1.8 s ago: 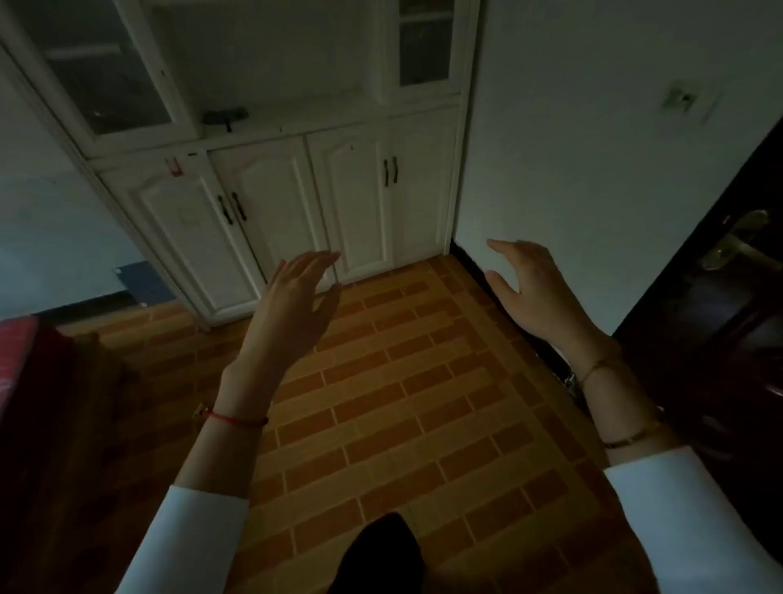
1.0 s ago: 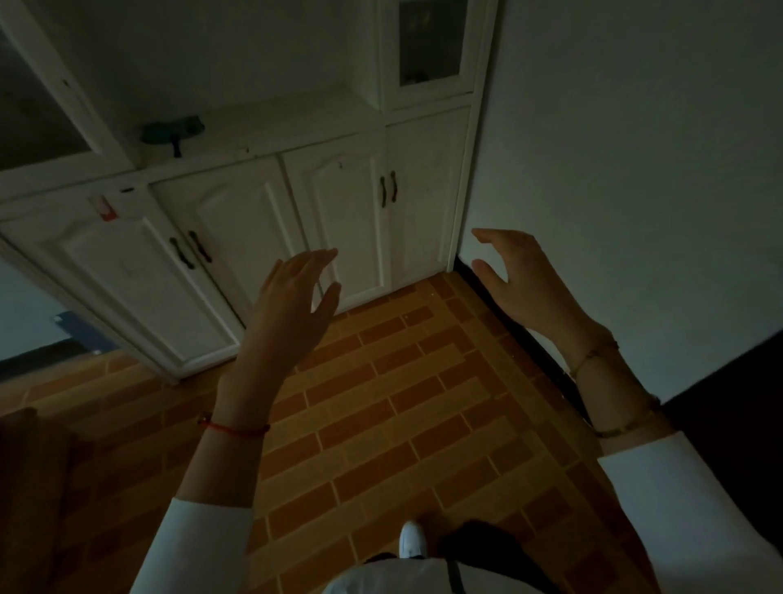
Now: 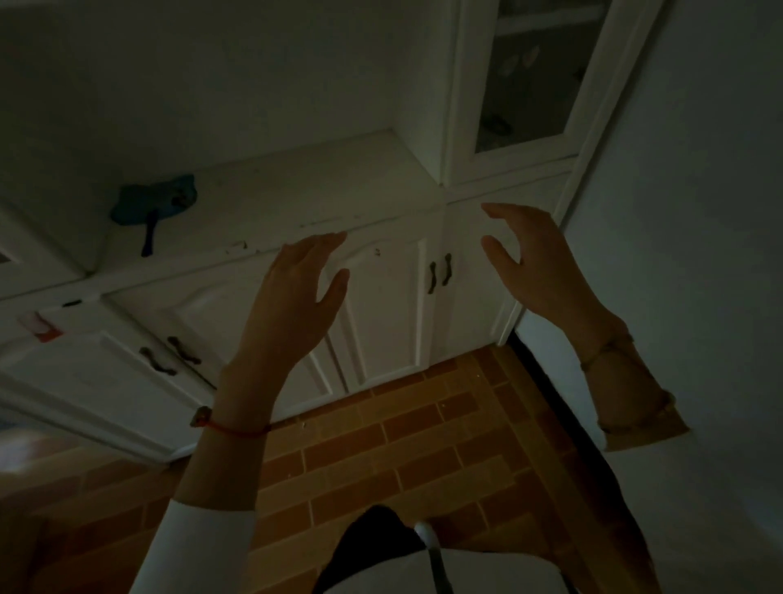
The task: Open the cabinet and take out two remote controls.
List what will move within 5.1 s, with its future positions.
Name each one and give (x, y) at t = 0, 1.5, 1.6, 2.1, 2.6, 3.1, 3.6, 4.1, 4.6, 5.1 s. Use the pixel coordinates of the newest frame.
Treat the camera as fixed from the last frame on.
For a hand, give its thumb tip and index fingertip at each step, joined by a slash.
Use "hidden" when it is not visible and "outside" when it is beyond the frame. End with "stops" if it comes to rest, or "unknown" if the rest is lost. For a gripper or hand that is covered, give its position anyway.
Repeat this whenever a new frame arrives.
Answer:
white glass-paneled cabinet door: (538, 73) (538, 73) (538, 73) outside outside outside outside outside outside outside
left hand: (343, 271)/(341, 234) outside outside outside outside outside outside outside outside outside
right hand: (487, 239)/(489, 208) outside outside outside outside outside outside outside outside outside

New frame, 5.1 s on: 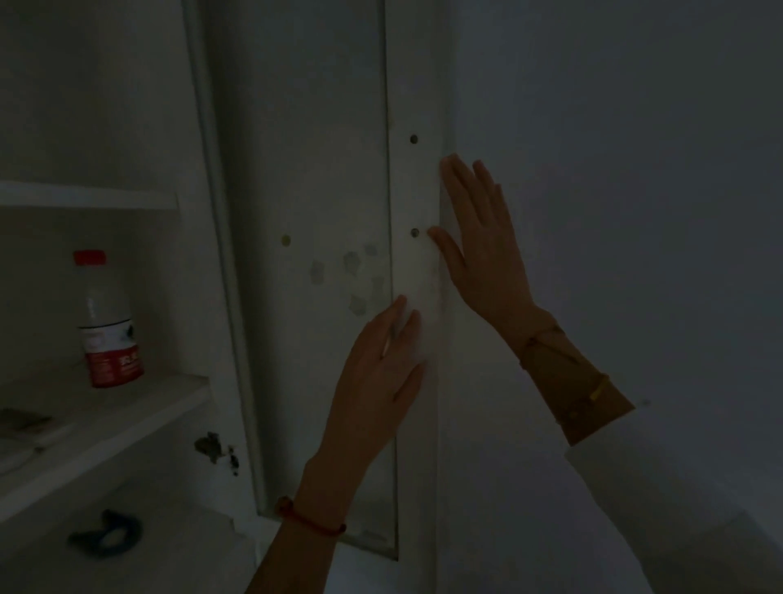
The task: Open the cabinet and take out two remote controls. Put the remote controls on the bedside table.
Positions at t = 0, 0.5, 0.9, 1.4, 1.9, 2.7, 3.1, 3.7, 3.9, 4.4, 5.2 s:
white glass-paneled cabinet door: (318, 245) (341, 260) (341, 260) (341, 260) (341, 260) (341, 260) (341, 260) hidden hidden hidden hidden
white remote with display screen: (12, 456) (12, 456) outside outside outside outside outside hidden hidden hidden hidden
white remote with many buttons: (29, 425) (29, 425) (29, 425) (18, 429) (14, 426) (25, 526) outside outside hidden hidden hidden
left hand: (418, 362)/(413, 315) (277, 365)/(260, 325) (68, 433)/(45, 408) outside outside (32, 572)/outside outside unknown
right hand: (437, 219)/(454, 165) (309, 268)/(307, 228) (148, 347)/(144, 334) (29, 415)/(55, 421) (15, 411)/(52, 414) (71, 522)/(65, 504) outside outside unknown

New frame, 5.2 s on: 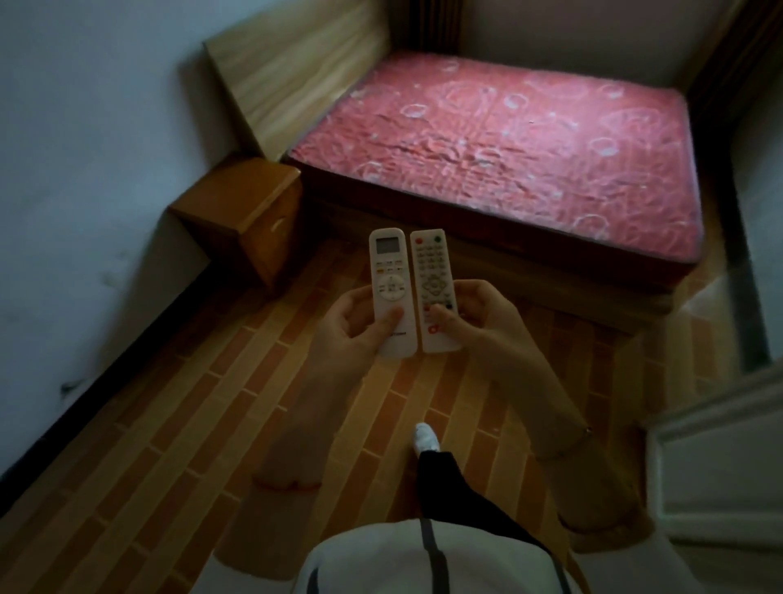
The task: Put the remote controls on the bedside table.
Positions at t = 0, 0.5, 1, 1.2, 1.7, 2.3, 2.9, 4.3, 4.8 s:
white remote with display screen: (391, 291) (357, 125) (278, 66) (243, 42) (195, 47) (184, 109) (209, 183) (205, 158) (205, 158)
white remote with many buttons: (434, 289) (382, 132) (299, 79) (263, 52) (212, 59) (200, 122) (224, 193) (211, 153) (211, 153)
left hand: (399, 311)/(384, 287) (367, 140)/(350, 139) (288, 83)/(274, 81) (253, 56)/(241, 61) (207, 61)/(196, 68) (199, 119)/(186, 128) (220, 189)/(210, 196) (156, 108)/(142, 106) (149, 88)/(130, 86)
right hand: (431, 306)/(441, 287) (383, 140)/(385, 133) (300, 83)/(301, 83) (265, 58)/(266, 57) (215, 61)/(216, 62) (202, 118)/(201, 118) (225, 189)/(224, 187) (182, 94)/(174, 91) (164, 69)/(151, 67)

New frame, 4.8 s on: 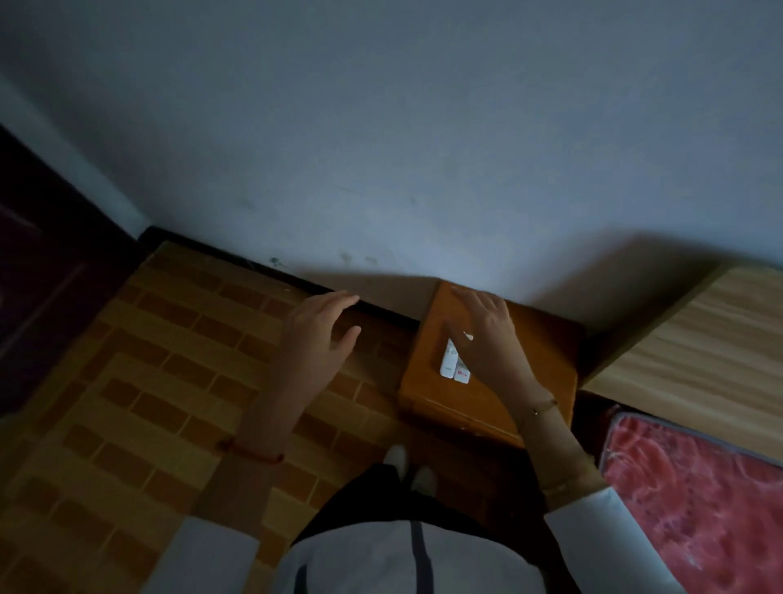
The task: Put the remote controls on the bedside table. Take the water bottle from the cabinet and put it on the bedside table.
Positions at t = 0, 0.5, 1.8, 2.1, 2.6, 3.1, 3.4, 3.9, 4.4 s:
left hand: (356, 326)/(355, 292) (105, 428)/(84, 397) outside outside unknown
right hand: (448, 316)/(455, 287) (196, 358)/(190, 328) outside outside unknown

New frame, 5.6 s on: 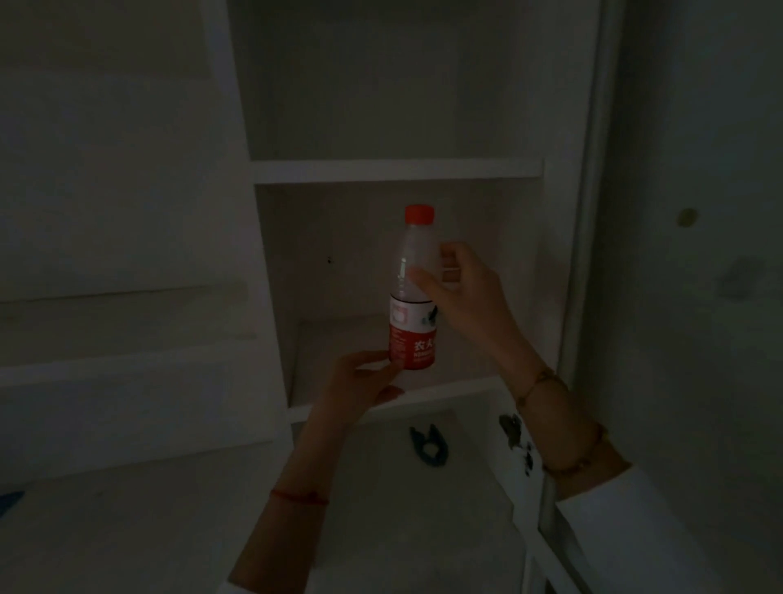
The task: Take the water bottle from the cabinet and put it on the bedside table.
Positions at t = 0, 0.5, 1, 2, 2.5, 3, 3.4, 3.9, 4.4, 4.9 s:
water bottle with red cap and label: (415, 291) (311, 367) (71, 533) hidden hidden hidden hidden hidden hidden hidden
left hand: (401, 363)/(394, 356) (294, 462)/(289, 443) outside unknown
right hand: (413, 268)/(432, 249) (290, 352)/(316, 315) outside/(37, 476) unknown

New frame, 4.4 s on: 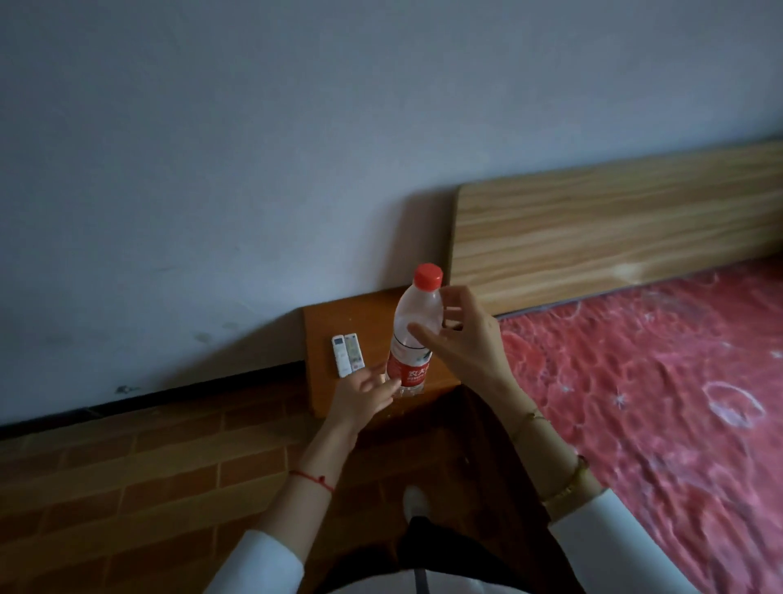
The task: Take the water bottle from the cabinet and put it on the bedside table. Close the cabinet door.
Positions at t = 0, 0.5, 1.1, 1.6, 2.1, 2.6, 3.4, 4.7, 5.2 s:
water bottle with red cap and label: (416, 332) (396, 279) (383, 313) (383, 322) (386, 316) (386, 316) (386, 316) hidden hidden
left hand: (401, 377)/(385, 363) (392, 305)/(383, 306) (376, 334)/(374, 326) (375, 341)/(372, 334) (353, 307)/(347, 291) (323, 290)/(315, 267) (92, 503)/(54, 478) unknown
right hand: (409, 324)/(435, 291) (388, 269)/(404, 248) (378, 313)/(389, 295) (379, 327)/(390, 307) (405, 287)/(407, 270) (389, 272)/(391, 250) (184, 383)/(160, 354) unknown

